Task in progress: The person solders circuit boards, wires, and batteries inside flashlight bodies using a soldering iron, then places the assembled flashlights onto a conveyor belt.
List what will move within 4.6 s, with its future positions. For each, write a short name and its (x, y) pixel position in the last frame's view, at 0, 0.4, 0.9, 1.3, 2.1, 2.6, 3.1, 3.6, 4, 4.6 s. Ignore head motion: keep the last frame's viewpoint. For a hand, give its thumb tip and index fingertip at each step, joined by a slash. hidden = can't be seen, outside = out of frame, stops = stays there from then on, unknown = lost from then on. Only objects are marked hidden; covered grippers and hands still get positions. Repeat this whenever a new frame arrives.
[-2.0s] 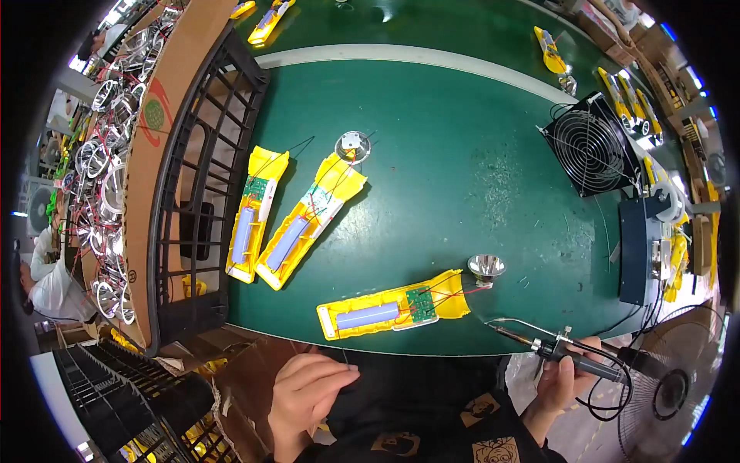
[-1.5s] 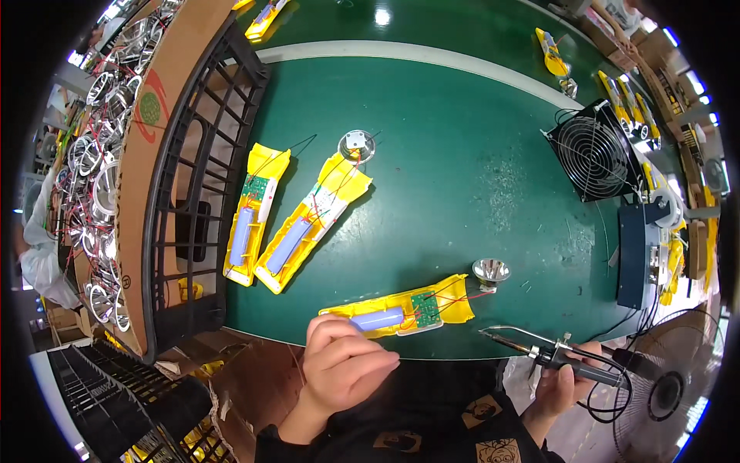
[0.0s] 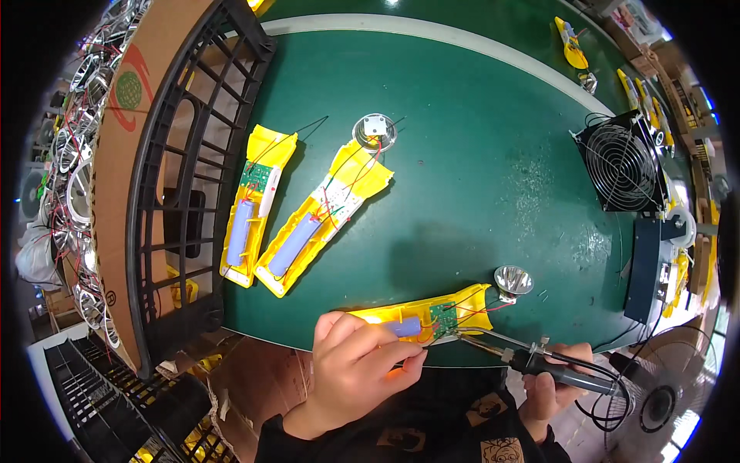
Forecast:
soldering iron with solder feed tube: (538, 365) (555, 365) (528, 388) (529, 387) (537, 382) (551, 374) (592, 349) (617, 283) (619, 247) (635, 231)
yellow flashlight body with white-backed reflector: (320, 220) (320, 220) (320, 220) (320, 220) (320, 220) (320, 220) (320, 220) (359, 226) (377, 249) (365, 220)
left hand: (406, 352)/(409, 349) (410, 353)/(409, 351) (405, 350)/(409, 349) (411, 351)/(410, 349) (409, 351)/(410, 348) (409, 349)/(410, 344) (377, 348)/(365, 315) (363, 253)/(348, 210) (380, 269)/(387, 225) (451, 245)/(442, 222)
right hand: (541, 374)/(558, 355) (564, 378)/(574, 360) (513, 398)/(545, 381) (513, 396)/(545, 381) (530, 397)/(556, 378) (547, 386)/(568, 365) (601, 368)/(606, 338) (634, 302)/(635, 276) (636, 270)/(634, 235) (650, 234)/(647, 218)

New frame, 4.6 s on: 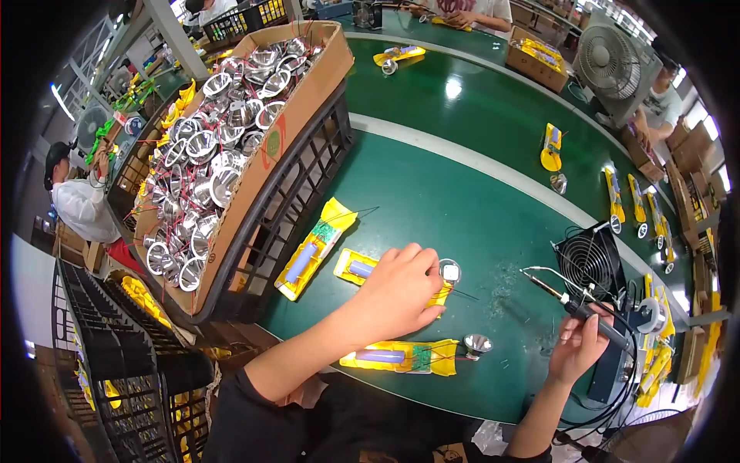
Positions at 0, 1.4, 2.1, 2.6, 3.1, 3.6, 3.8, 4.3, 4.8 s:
soldering iron with solder feed tube: (582, 313) (583, 304) (605, 313) (595, 315) (590, 311) (594, 315) (589, 306) (588, 321) (583, 330)
yellow flashlight body with white-backed reflector: (387, 278) (391, 271) (430, 123) (447, 77) (449, 77) (428, 94) (423, 89) stops
left hand: (437, 306)/(434, 290) (366, 272)/(374, 245) (450, 130)/(434, 115) (457, 83)/(454, 62) (461, 83)/(454, 65) (448, 89)/(425, 73) (461, 116)/(440, 104) (366, 310)/(373, 301) (438, 290)/(441, 273)
right hand: (595, 314)/(594, 302) (592, 301)/(591, 296) (605, 308)/(607, 305) (594, 308)/(596, 307) (590, 307)/(593, 305) (592, 306)/(594, 304) (589, 305)/(593, 302) (592, 323)/(599, 318) (585, 329)/(594, 326)

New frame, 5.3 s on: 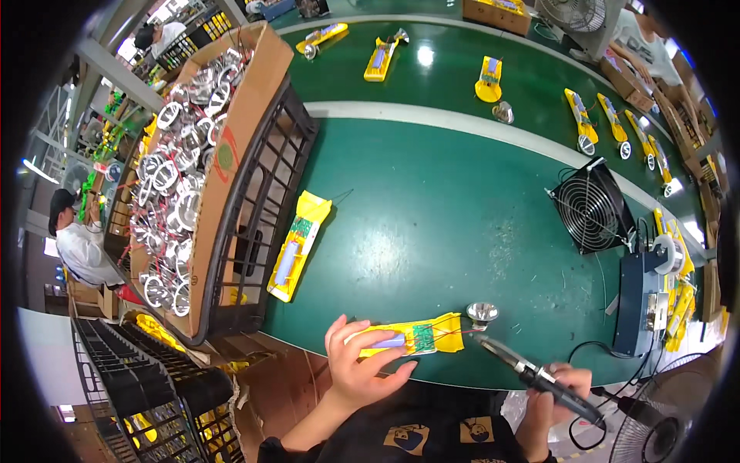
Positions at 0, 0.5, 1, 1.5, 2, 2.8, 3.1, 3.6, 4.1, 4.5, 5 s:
soldering iron with solder feed tube: (543, 382) (505, 400) (498, 401) (499, 399) (497, 400) (508, 394) (505, 394) (504, 391) (502, 391) (499, 391) (504, 396)
left hand: (404, 363)/(400, 353) (405, 370)/(394, 373) (414, 361)/(397, 345) unknown
right hand: (545, 392)/(561, 372) (494, 404)/(516, 390) (487, 405)/(508, 389) (488, 403)/(508, 388) (485, 403)/(507, 390) (499, 401)/(526, 392) (493, 403)/(528, 393) (498, 397)/(522, 390) (497, 396)/(520, 393) (487, 398)/(517, 393) (498, 405)/(517, 397)

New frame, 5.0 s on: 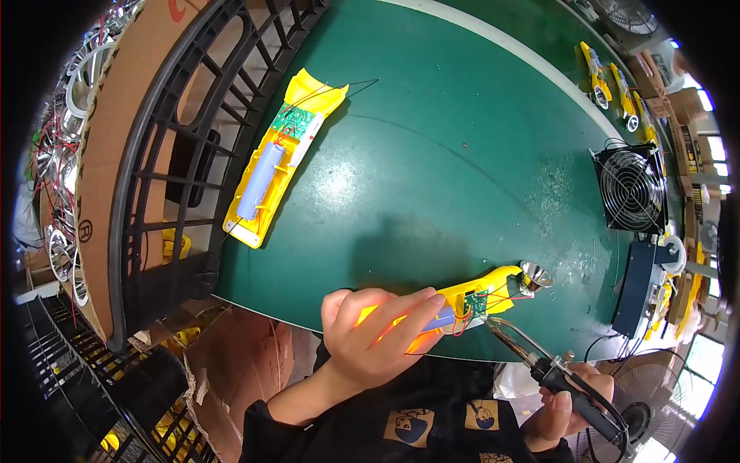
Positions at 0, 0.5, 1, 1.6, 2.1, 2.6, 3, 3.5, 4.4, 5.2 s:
soldering iron with solder feed tube: (557, 381) (574, 377) (591, 343) (580, 323) (592, 343) (590, 338) (605, 332) (656, 293) (585, 231) (580, 229)
yellow flashlight body with silver reflector: (446, 309) (443, 304) (454, 284) stops
yellow flashlight body with white-rimmed reflector: (595, 72) (595, 72) (595, 72) (582, 62) (531, 56) (526, 142) (496, 138) (480, 165) (459, 163) (459, 164)
left hand: (428, 325)/(434, 301) (433, 325)/(424, 288) (492, 294)/(508, 186) (599, 70)/(575, 50) (509, 39)/(528, 39) (512, 127)/(525, 77) (470, 178)/(475, 122) (475, 164)/(480, 148) (465, 180)/(469, 172) (460, 182)/(467, 171)
right hand: (554, 392)/(570, 382) (577, 392)/(585, 376) (594, 356)/(593, 346) (589, 359)/(584, 351) (602, 362)/(590, 345) (591, 348)/(597, 336) (610, 339)/(612, 328) (670, 308)/(663, 288) (597, 237)/(597, 231) (598, 231)/(589, 229)

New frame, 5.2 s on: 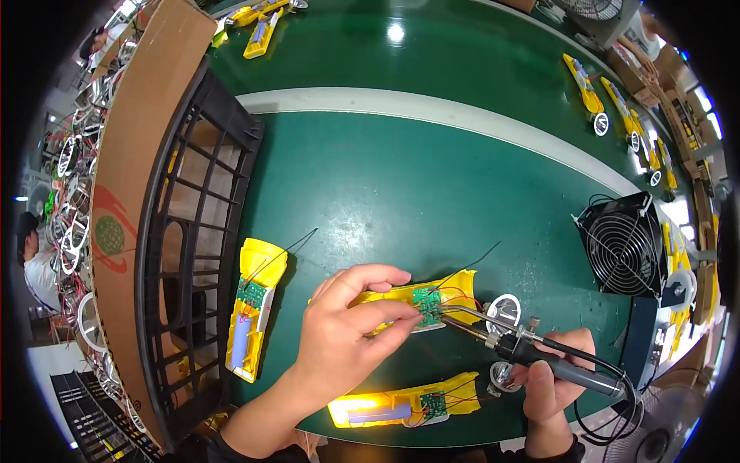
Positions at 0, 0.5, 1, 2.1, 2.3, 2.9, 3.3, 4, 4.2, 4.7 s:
soldering iron with solder feed tube: (530, 353) (522, 355) (519, 356) (528, 360) (527, 361) (522, 363) (524, 364) (560, 430) (528, 462) (518, 460)
left hand: (405, 320)/(408, 313) (408, 319)/(410, 311) (409, 322)/(412, 313) (406, 317)/(409, 310) (408, 317)/(410, 310) (407, 315)/(409, 306) (408, 318)/(407, 308) (398, 311)/(398, 304) (369, 370)/(365, 358) (402, 424)/(400, 425)
right hand: (544, 361)/(547, 344) (518, 368)/(538, 345) (520, 363)/(521, 361) (530, 366)/(530, 371) (523, 372)/(529, 365) (509, 377)/(532, 354) (513, 379)/(538, 353) (566, 451)/(582, 417) outside/(545, 452) outside/(530, 452)

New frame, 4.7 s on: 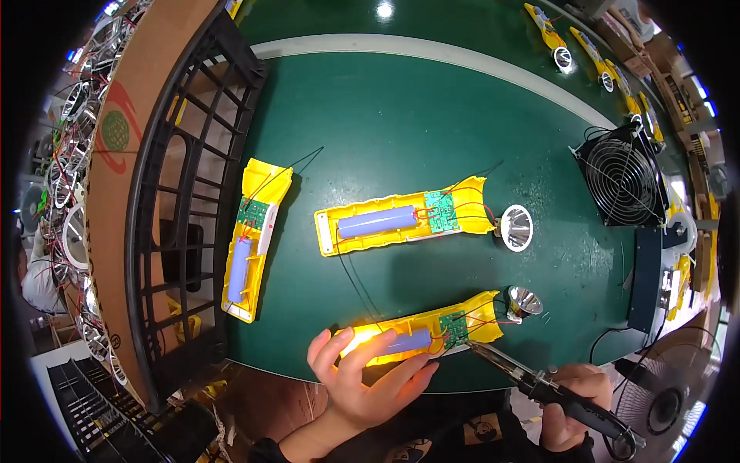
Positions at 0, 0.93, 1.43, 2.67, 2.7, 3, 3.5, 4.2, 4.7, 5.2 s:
soldering iron with solder feed tube: (553, 394) (550, 392) (606, 360) (583, 376) (582, 376) (583, 374) (586, 374) (589, 367) (588, 369) (575, 363)
yellow flashlight body with silver reflector: (423, 331) (424, 330) (423, 331) (445, 400) (445, 400) (445, 400) (445, 400) (445, 400) (445, 400) (424, 331)
left hand: (418, 367)/(417, 365) (419, 365)/(422, 365) (418, 363)/(419, 362) (557, 381)/(551, 367) (555, 381)/(550, 366) (551, 380)/(554, 367) (554, 373)/(561, 366) (557, 371)/(563, 364) (429, 402)/(442, 392) (418, 368)/(419, 360)
right hand: (535, 408)/(564, 382) (536, 405)/(564, 383) (621, 369)/(619, 352) (589, 378)/(596, 366) (589, 378)/(596, 366) (590, 376)/(595, 366) (591, 374)/(596, 366) (594, 367)/(597, 359) (599, 371)/(601, 358) (568, 376)/(587, 354)

